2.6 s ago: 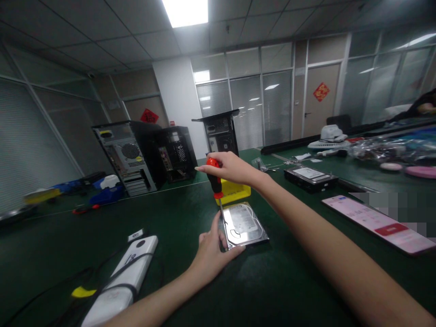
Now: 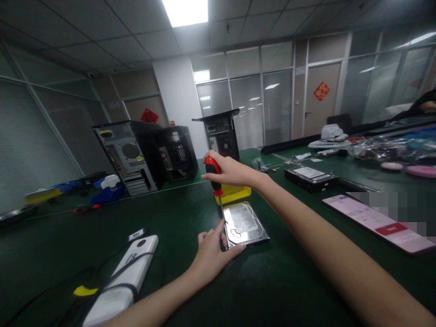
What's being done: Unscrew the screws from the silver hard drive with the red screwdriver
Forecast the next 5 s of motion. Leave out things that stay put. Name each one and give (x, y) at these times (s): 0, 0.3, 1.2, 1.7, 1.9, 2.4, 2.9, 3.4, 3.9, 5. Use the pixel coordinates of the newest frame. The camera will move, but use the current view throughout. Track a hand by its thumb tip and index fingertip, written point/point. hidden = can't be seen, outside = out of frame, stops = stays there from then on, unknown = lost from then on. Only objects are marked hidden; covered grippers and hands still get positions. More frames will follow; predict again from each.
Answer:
right hand: (205, 178)/(204, 165) (208, 177)/(204, 165) (205, 174)/(203, 164) (201, 176)/(206, 165) (203, 175)/(201, 164) (202, 172)/(200, 164) (205, 165)/(198, 164) (203, 167)/(208, 162) (204, 165)/(200, 163) (214, 176)/(210, 165)

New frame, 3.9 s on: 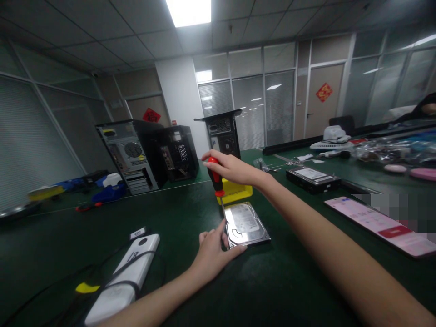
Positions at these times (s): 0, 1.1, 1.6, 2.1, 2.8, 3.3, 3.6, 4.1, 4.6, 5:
red and black screwdriver: (219, 188) (223, 187) (229, 184) (231, 180) (225, 183) (230, 180) (232, 180) (236, 178) (238, 177) (239, 176)
right hand: (207, 165)/(202, 163) (216, 176)/(212, 164) (225, 174)/(224, 162) (232, 178)/(227, 172) (228, 186)/(220, 181) (232, 184)/(224, 178) (234, 183)/(227, 177) (236, 181)/(230, 175) (238, 179)/(232, 173) (239, 177)/(233, 171)

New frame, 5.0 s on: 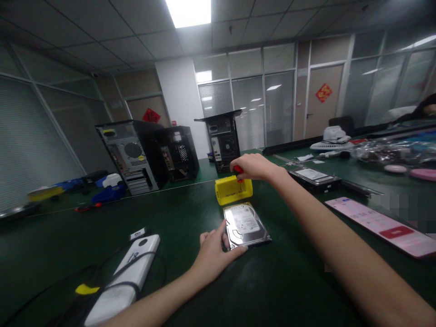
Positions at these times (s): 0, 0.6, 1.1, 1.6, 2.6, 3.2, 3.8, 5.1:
red and black screwdriver: (240, 176) (247, 173) (259, 178) (257, 178) (264, 178) (273, 183) stops
right hand: (240, 178)/(234, 171) (243, 164)/(239, 153) (247, 161)/(245, 155) (243, 156)/(248, 153) (263, 157)/(270, 157) (272, 167)/(278, 172) stops

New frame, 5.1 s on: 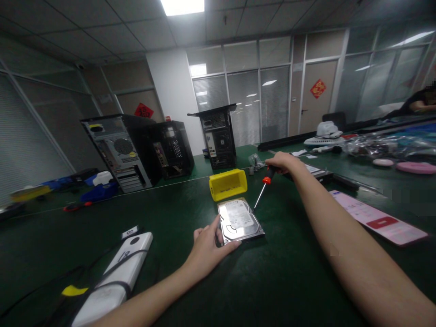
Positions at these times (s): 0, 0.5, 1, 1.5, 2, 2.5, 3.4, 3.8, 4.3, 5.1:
red and black screwdriver: (266, 180) (266, 180) (260, 178) (261, 179) (263, 179) (262, 180) (256, 172) (255, 171) (243, 171) (237, 173)
left hand: (240, 240)/(223, 215) (240, 240)/(223, 215) (239, 240)/(223, 214) (245, 242)/(236, 212) (261, 240)/(256, 211) (263, 239)/(258, 210) (247, 245)/(247, 221) (241, 245)/(244, 244) (233, 227)/(231, 219) (229, 224)/(228, 223)
right hand: (266, 163)/(271, 168) (265, 163)/(271, 168) (256, 158)/(266, 158) (258, 159)/(266, 159) (261, 160)/(269, 161) (259, 160)/(267, 163) (247, 152)/(256, 155) (245, 150)/(255, 152) (236, 141)/(242, 146) (228, 142)/(236, 146)

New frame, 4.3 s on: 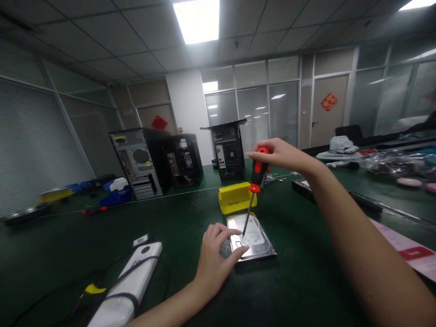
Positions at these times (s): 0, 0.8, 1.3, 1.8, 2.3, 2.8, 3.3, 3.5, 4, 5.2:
red and black screwdriver: (255, 186) (249, 189) (248, 189) (248, 189) (247, 189) (245, 189) (266, 181) (266, 186) (264, 188) (263, 191)
left hand: (244, 244)/(241, 235) (239, 240)/(238, 239) (239, 240)/(237, 240) (240, 240)/(237, 241) (237, 238)/(236, 240) (237, 236)/(236, 237) (225, 227)/(223, 246) stops
right hand: (248, 158)/(254, 162) (241, 159)/(248, 162) (240, 159)/(247, 163) (240, 159)/(245, 162) (239, 159)/(244, 161) (241, 164)/(240, 161) (257, 159)/(260, 158) (254, 165)/(258, 164) (253, 169)/(256, 166) (250, 174)/(254, 171)

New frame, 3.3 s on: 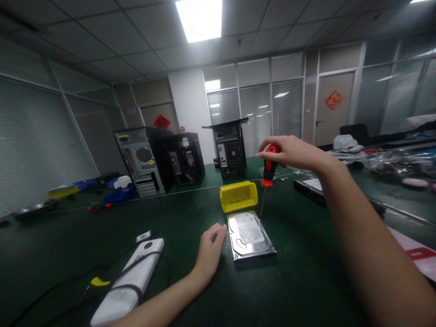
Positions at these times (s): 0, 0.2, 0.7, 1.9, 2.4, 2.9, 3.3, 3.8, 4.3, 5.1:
red and black screwdriver: (267, 180) (267, 184) (265, 187) (264, 190) (263, 191) (262, 192) (261, 194) (260, 193) (258, 192) (262, 190)
right hand: (258, 157)/(261, 156) (255, 164)/(259, 163) (254, 168)/(257, 165) (251, 173)/(255, 170) (251, 174)/(252, 169) (250, 176)/(251, 170) (249, 178)/(249, 171) (255, 176)/(251, 171) (240, 173)/(248, 170) (253, 168)/(249, 168)

